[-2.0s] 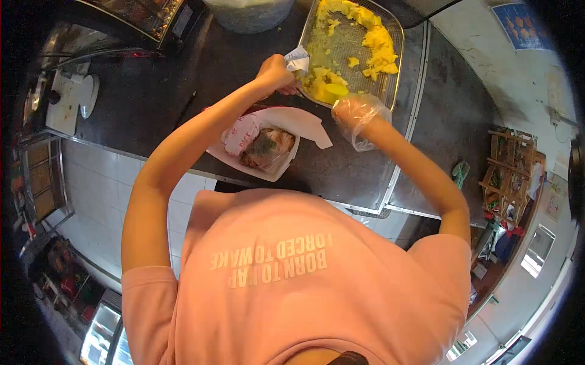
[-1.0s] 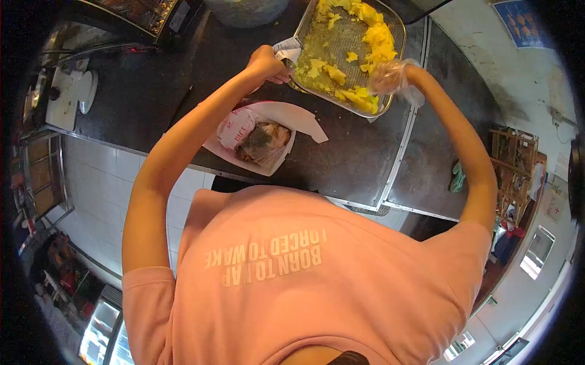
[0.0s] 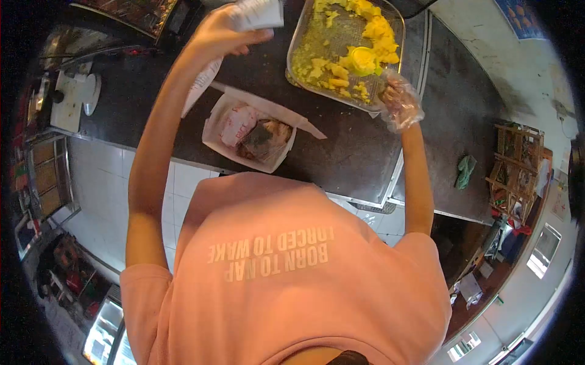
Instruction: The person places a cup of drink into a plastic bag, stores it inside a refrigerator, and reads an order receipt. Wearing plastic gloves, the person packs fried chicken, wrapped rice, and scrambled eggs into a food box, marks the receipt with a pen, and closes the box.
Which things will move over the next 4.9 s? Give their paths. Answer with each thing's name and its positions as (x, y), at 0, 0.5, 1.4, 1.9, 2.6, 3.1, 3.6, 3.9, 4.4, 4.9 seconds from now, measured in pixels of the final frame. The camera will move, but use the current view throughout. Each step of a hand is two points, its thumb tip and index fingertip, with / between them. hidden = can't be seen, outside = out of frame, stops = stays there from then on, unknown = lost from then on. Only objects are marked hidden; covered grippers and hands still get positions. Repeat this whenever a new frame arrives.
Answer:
white paper order receipt: (251, 16) (146, 143) (379, 213) (435, 242) (472, 212) (474, 214) (473, 226) (465, 234) (457, 237) (405, 276)
green serving scoop: (363, 60) (281, 132) (368, 38) stops
portion of scrambled egg: (361, 62) (270, 146) (289, 154) stops
clear packet of orange condiment: hidden hidden hidden hidden hidden hidden hidden (501, 170) (504, 197) (465, 216)
left hand: (269, 36)/(258, 24) (121, 95)/(152, 69) (400, 233)/(410, 204) (461, 226)/(468, 202) (478, 212)/(474, 201) (481, 212)/(477, 202) (480, 225)/(475, 217) (472, 231)/(465, 223) (464, 234)/(457, 226) (407, 280)/(399, 274)
right hand: (393, 77)/(388, 78) (302, 168)/(296, 161) (359, 234)/(358, 221) (428, 251)/(424, 246) (497, 205)/(499, 203) (489, 213)/(494, 208) (510, 182)/(511, 180) (507, 174)/(507, 172) (512, 211)/(511, 205) (480, 231)/(477, 223)

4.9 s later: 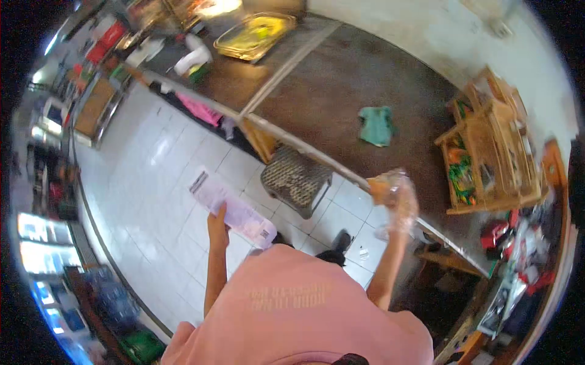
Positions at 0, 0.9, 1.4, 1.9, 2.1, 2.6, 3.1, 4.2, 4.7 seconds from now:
white paper order receipt: (232, 210) (121, 116) (125, 54) (145, 33) (166, 28) (243, 77) stops
clear packet of orange condiment: (385, 186) (183, 58) hidden hidden hidden (184, 68) stops
black pen: (164, 58) (164, 58) (168, 39) (174, 19) (202, 18) (243, 81) (242, 82) (237, 92) (247, 92)
left hand: (226, 206)/(227, 203) (124, 119)/(117, 111) (124, 66)/(126, 50) (137, 46)/(150, 28) (154, 43)/(175, 24) (235, 87)/(249, 68) (229, 94)/(250, 69) stops
right hand: (405, 189)/(403, 184) (182, 47)/(190, 46) (183, 62)/(186, 60) (175, 22)/(176, 23) (207, 15)/(207, 17) (241, 76)/(244, 78) (241, 74)/(242, 75) (236, 83)/(237, 83) (251, 83)/(255, 80)

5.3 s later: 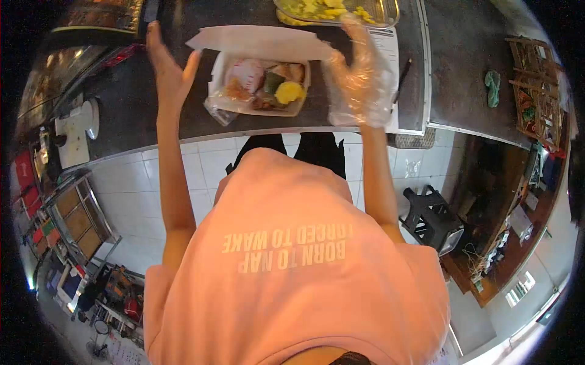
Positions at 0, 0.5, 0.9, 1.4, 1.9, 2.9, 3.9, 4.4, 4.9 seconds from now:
left hand: (194, 45)/(160, 24) (235, 95)/(223, 90) (211, 75)/(198, 65) (220, 83)/(218, 69) (225, 110)/(219, 77) (240, 131)/(243, 102) (104, 232)/(110, 231) (125, 253)/(132, 251) (68, 263)/(69, 262)
right hand: (340, 51)/(348, 26) (301, 74)/(304, 65) (304, 90)/(308, 84) (308, 75)/(294, 75) (278, 104)/(297, 79) (268, 124)/(262, 98) (111, 184)/(109, 180) (88, 239)/(89, 239) (79, 210)/(79, 207)

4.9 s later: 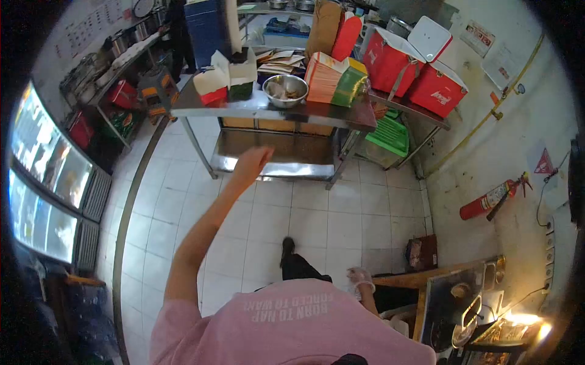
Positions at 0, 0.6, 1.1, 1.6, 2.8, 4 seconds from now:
flat orange and green carton: (335, 73) (339, 71) (339, 76) (347, 82) (323, 335) outside
left hand: (271, 155)/(268, 155) (319, 67)/(333, 62) (335, 68)/(343, 68) (352, 96)/(360, 94) (352, 341)/(351, 332) outside
right hand: (347, 272)/(348, 268) (332, 94)/(332, 91) (318, 63)/(322, 58) (335, 66)/(345, 59) (296, 361)/outside outside

